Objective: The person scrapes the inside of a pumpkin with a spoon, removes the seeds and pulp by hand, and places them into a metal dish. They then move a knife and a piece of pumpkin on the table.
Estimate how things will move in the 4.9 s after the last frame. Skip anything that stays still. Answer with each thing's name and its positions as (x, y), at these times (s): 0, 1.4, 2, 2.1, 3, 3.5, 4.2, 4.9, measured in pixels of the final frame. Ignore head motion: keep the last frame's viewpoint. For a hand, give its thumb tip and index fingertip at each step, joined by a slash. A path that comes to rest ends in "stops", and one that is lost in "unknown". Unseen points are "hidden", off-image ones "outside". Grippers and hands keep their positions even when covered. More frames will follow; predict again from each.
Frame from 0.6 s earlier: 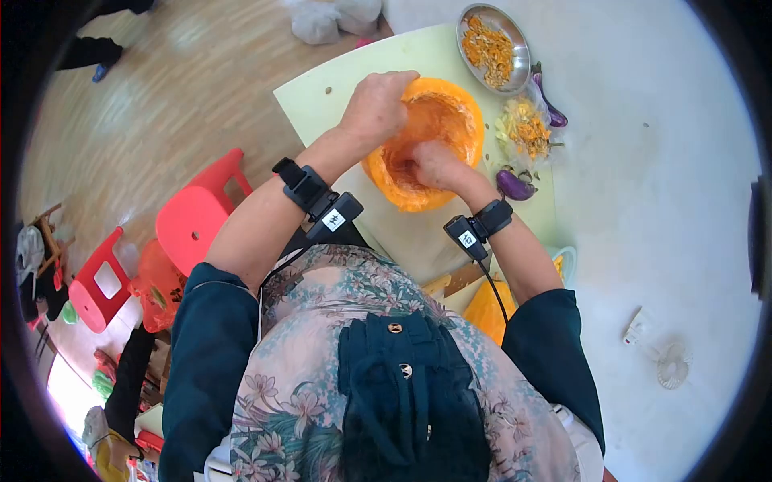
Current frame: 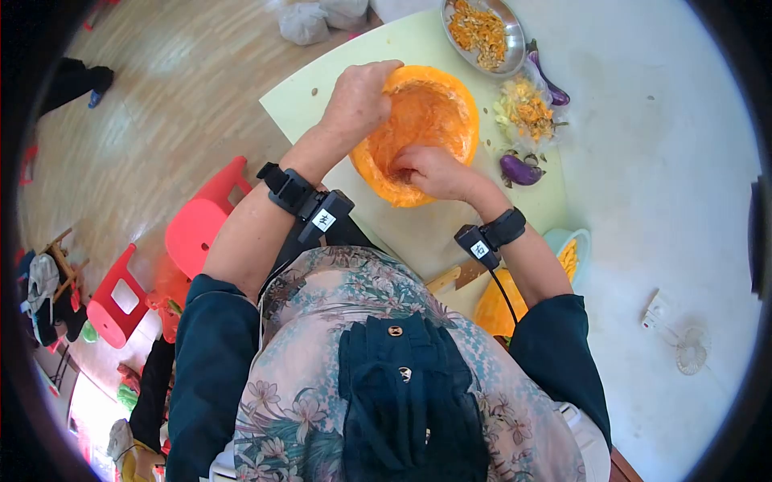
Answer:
small clump of pumpkin pulp: hidden (499, 165) (544, 123) (541, 122) hidden hidden hidden hidden
right hand: (412, 174)/(395, 170) (491, 176)/(495, 167) (539, 122)/(541, 122) (538, 122)/(540, 120) (559, 126)/(559, 116) (567, 121)/(567, 110) (420, 164)/(414, 163) (423, 189)/(396, 187)

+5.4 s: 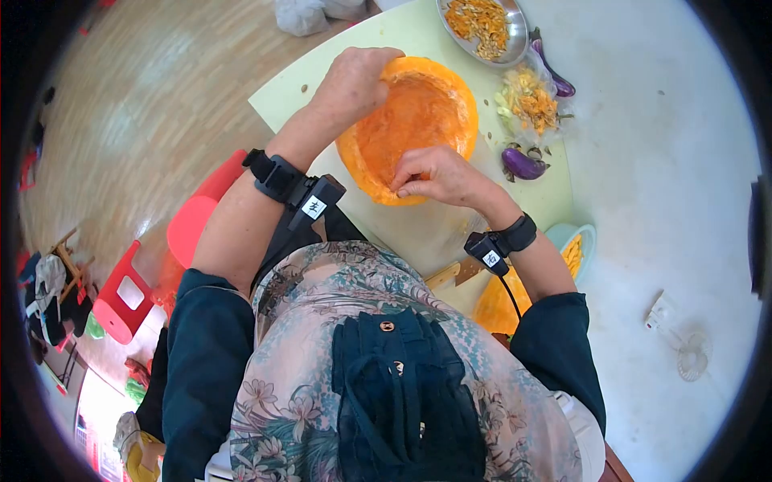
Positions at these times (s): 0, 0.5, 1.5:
right hand: (403, 196)/(397, 188) (401, 164)/(400, 161) (397, 174)/(392, 169)

